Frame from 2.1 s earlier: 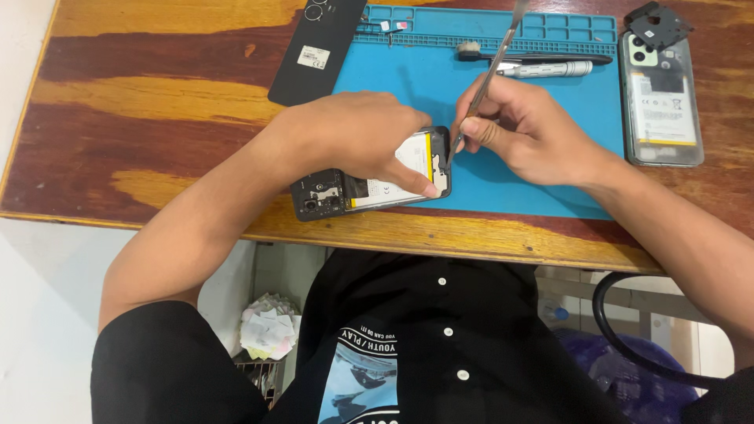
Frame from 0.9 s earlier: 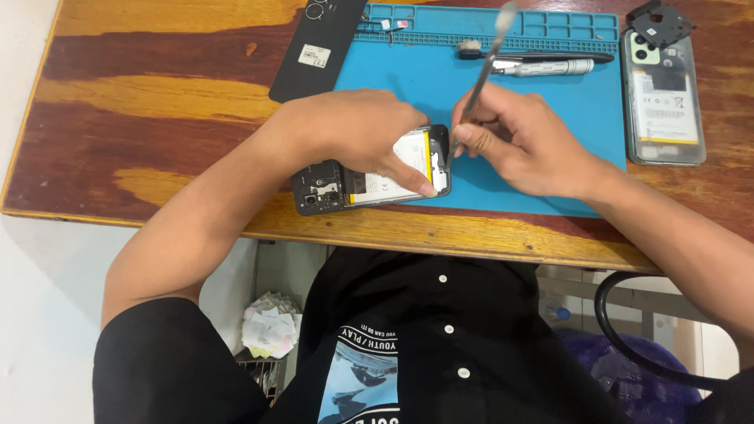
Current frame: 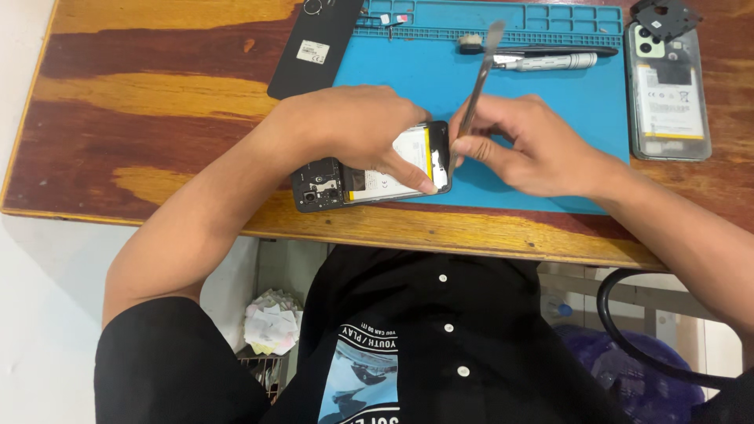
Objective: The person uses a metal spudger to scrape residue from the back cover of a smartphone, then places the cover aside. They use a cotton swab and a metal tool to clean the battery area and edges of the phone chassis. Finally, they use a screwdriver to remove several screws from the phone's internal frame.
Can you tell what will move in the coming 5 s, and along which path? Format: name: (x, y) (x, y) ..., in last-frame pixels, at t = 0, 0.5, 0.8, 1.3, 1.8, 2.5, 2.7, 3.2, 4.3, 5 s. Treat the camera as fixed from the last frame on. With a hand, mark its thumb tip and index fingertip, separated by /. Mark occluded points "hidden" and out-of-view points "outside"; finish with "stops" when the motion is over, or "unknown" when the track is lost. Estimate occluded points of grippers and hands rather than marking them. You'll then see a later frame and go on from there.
metal spudger: (476, 97) (469, 109) (476, 105) (484, 106) (483, 114) (495, 113) stops
right hand: (455, 147)/(454, 142) (456, 162)/(454, 156) (457, 157)/(453, 149) (458, 158)/(451, 152) (460, 169)/(454, 163) (468, 165)/(462, 166) (469, 164)/(463, 166) (474, 158)/(466, 158) (472, 168)/(465, 164) (471, 156)/(464, 155)

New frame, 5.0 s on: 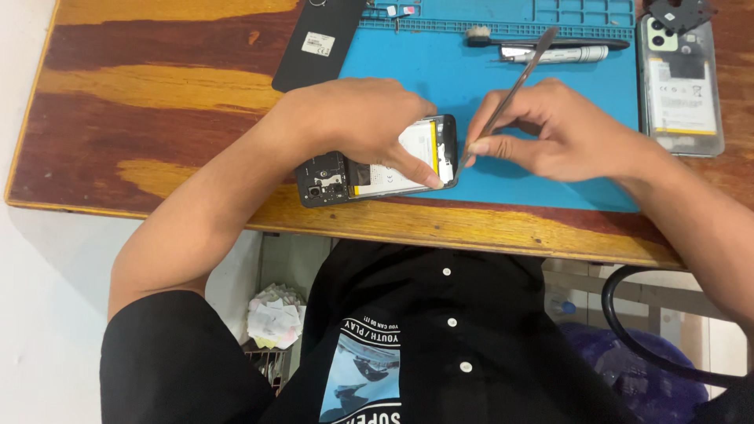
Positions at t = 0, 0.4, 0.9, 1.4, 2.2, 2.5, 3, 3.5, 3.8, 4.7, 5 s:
opened black smartphone with exposed battery: (379, 166) (379, 167) (378, 167) (381, 171) (386, 174) (390, 173) (390, 169) (415, 155) (415, 144) (417, 120) (421, 61)
metal spudger: (505, 104) (510, 102) (541, 77) (570, 43) (555, 80) (512, 133) (509, 142) (647, 31) (552, 52) (569, 92) (569, 92)
silver precision screwdriver: (561, 54) (561, 54) (561, 54) (561, 54) (561, 54) (561, 54) (561, 54) (561, 54) (561, 54) (549, 51) (578, 14)
left hand: (431, 192)/(414, 144) (430, 192)/(417, 145) (430, 193)/(419, 143) (432, 196)/(418, 130) (438, 196)/(411, 132) (441, 195)/(416, 132) (438, 193)/(426, 131) (454, 191)/(452, 118) (458, 176)/(448, 107) (460, 117)/(445, 81) (438, 3)/(459, 9)
right hand: (476, 152)/(470, 151) (473, 154)/(468, 153) (480, 135)/(472, 132) (495, 93)/(491, 88) (506, 114)/(497, 107) (510, 136)/(493, 114) (511, 140)/(487, 126) (605, 18)/(608, 23) (542, 73)/(545, 41) (548, 64)/(553, 48) (565, 24)/(581, 6)

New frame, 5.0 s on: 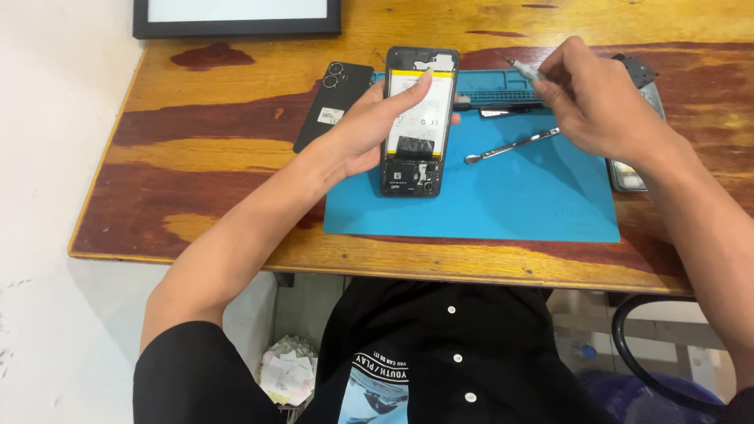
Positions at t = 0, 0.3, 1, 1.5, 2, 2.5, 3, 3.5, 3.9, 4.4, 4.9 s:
opened black smartphone with exposed battery: (418, 121) (397, 103) (383, 104) stops
silver precision screwdriver: (543, 80) (509, 116) (477, 161) (477, 166) (477, 167) (476, 166) (477, 167) (479, 153) stops
left hand: (428, 77)/(448, 79) (389, 47)/(430, 63) (339, 40)/(406, 63) (388, 67)/(413, 65) (395, 70)/(418, 68) (395, 65)/(415, 65) (397, 66)/(418, 65) stops
right hand: (540, 86)/(552, 72) (501, 124)/(493, 95) (466, 169)/(455, 156) (456, 175)/(474, 162) (449, 187)/(468, 145) (455, 174)/(473, 159) (460, 186)/(466, 146) (464, 163)/(470, 149) (462, 164)/(467, 151) (460, 166)/(480, 155) (457, 159)/(468, 147)

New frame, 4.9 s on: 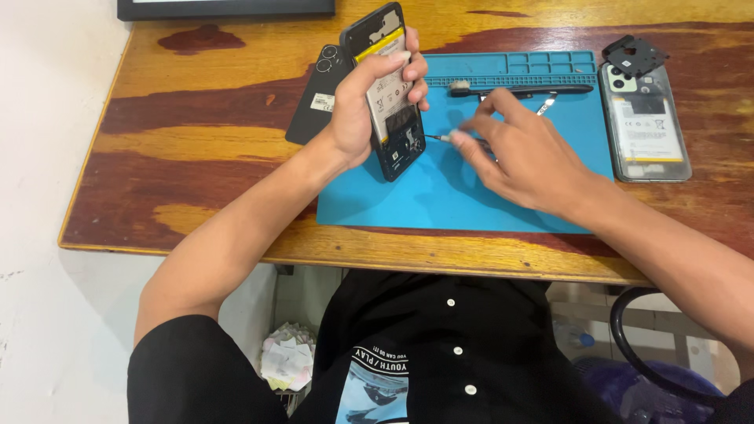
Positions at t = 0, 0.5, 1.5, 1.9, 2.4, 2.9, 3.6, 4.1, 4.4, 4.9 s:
silver precision screwdriver: (474, 143) (475, 145) (494, 136) (463, 172) (459, 179) (458, 181) (452, 182) stops
left hand: (395, 54)/(417, 46) (395, 54)/(418, 44) (396, 53)/(420, 42) (382, 54)/(406, 43) (381, 55)/(403, 42) (386, 58)/(408, 46) (391, 64)/(414, 48) (398, 72)/(419, 57) (392, 63)/(413, 54) (386, 50)/(407, 47)
right hand: (456, 147)/(468, 135) (464, 159)/(474, 130) (479, 145)/(490, 118) (449, 183)/(446, 169) (439, 188)/(447, 178) (438, 191)/(452, 178) (430, 192)/(451, 180) (433, 198)/(459, 180) (430, 193)/(459, 191) (430, 199)/(459, 172)

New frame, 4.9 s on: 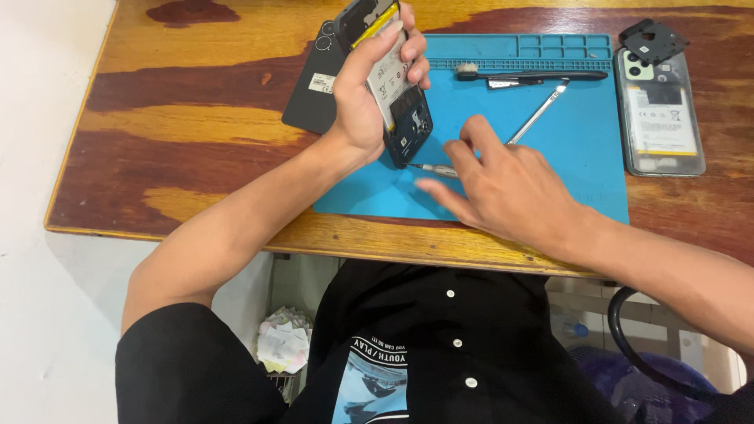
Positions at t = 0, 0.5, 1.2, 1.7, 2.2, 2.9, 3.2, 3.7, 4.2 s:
left hand: (389, 28)/(411, 26) (386, 28)/(408, 24) (383, 29)/(406, 26) (381, 29)/(403, 27) (386, 37)/(409, 28) (396, 52)/(415, 41) (409, 64)/(424, 49) (402, 61)/(421, 49) (398, 62)/(416, 50)
right hand: (431, 188)/(462, 160) (434, 179)/(457, 156) (440, 178)/(462, 165) (454, 187)/(462, 150) (441, 180)/(449, 150) (431, 168)/(453, 174) (425, 198)/(444, 142) (425, 177)/(447, 161) (418, 202)/(431, 135)

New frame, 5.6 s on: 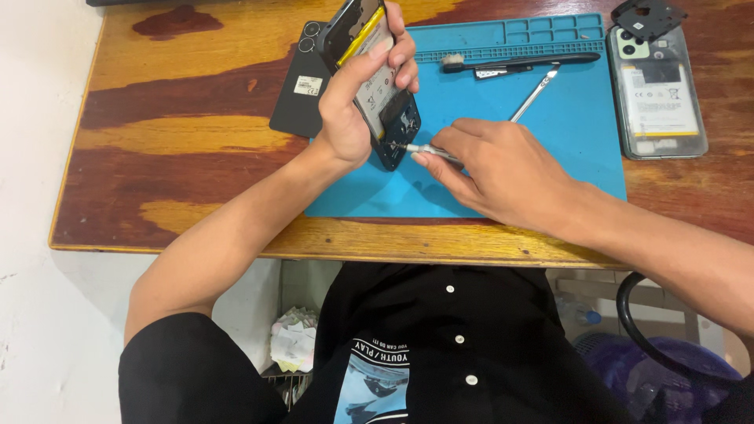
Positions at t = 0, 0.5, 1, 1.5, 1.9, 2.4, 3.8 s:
opened black smartphone with exposed battery: (373, 86) (376, 88) (379, 90) (377, 89) (377, 88) (378, 89) (363, 63)
silver precision screwdriver: (439, 153) (441, 158) (446, 157) (444, 155) (445, 156) (445, 156) (470, 110)
left hand: (379, 50)/(396, 40) (384, 60)/(400, 48) (392, 69)/(404, 50) (388, 61)/(402, 46) (387, 60)/(402, 46) (390, 61)/(404, 47) (339, 10)/(393, 18)
right hand: (421, 166)/(440, 157) (417, 182)/(436, 150) (423, 161)/(440, 150) (434, 181)/(448, 133) (424, 181)/(449, 138) (422, 169)/(435, 144) (457, 118)/(469, 111)

